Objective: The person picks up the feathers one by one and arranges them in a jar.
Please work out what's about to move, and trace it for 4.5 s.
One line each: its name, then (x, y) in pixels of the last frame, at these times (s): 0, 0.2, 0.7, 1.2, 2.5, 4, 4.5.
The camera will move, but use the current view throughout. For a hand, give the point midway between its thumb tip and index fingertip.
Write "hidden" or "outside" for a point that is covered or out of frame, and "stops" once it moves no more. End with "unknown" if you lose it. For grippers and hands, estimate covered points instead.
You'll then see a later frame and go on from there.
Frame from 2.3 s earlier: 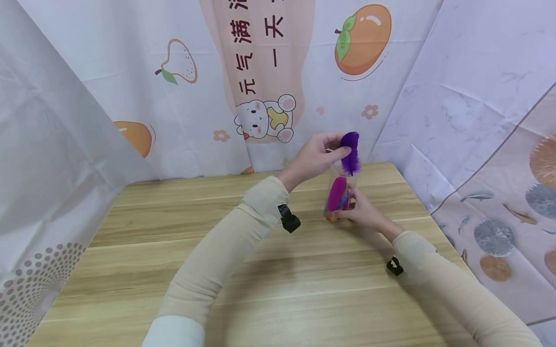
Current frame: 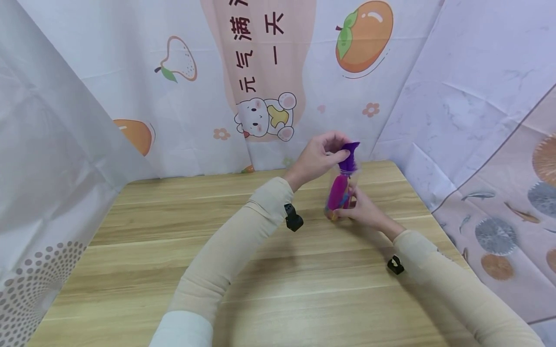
purple feather: (348, 159) (349, 160) (348, 161) (347, 165) (336, 193) stops
left hand: (350, 149) (351, 149) (354, 150) (353, 154) (351, 156) (337, 160) (303, 168)

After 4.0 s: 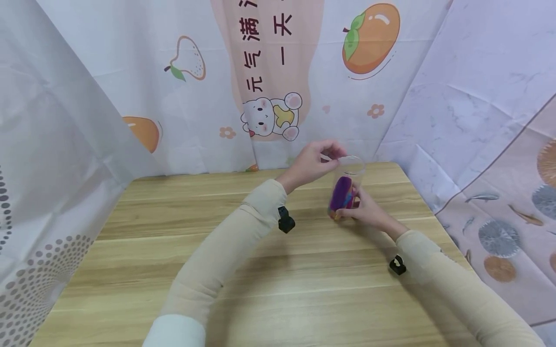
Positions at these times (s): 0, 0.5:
left hand: (342, 160) (309, 167)

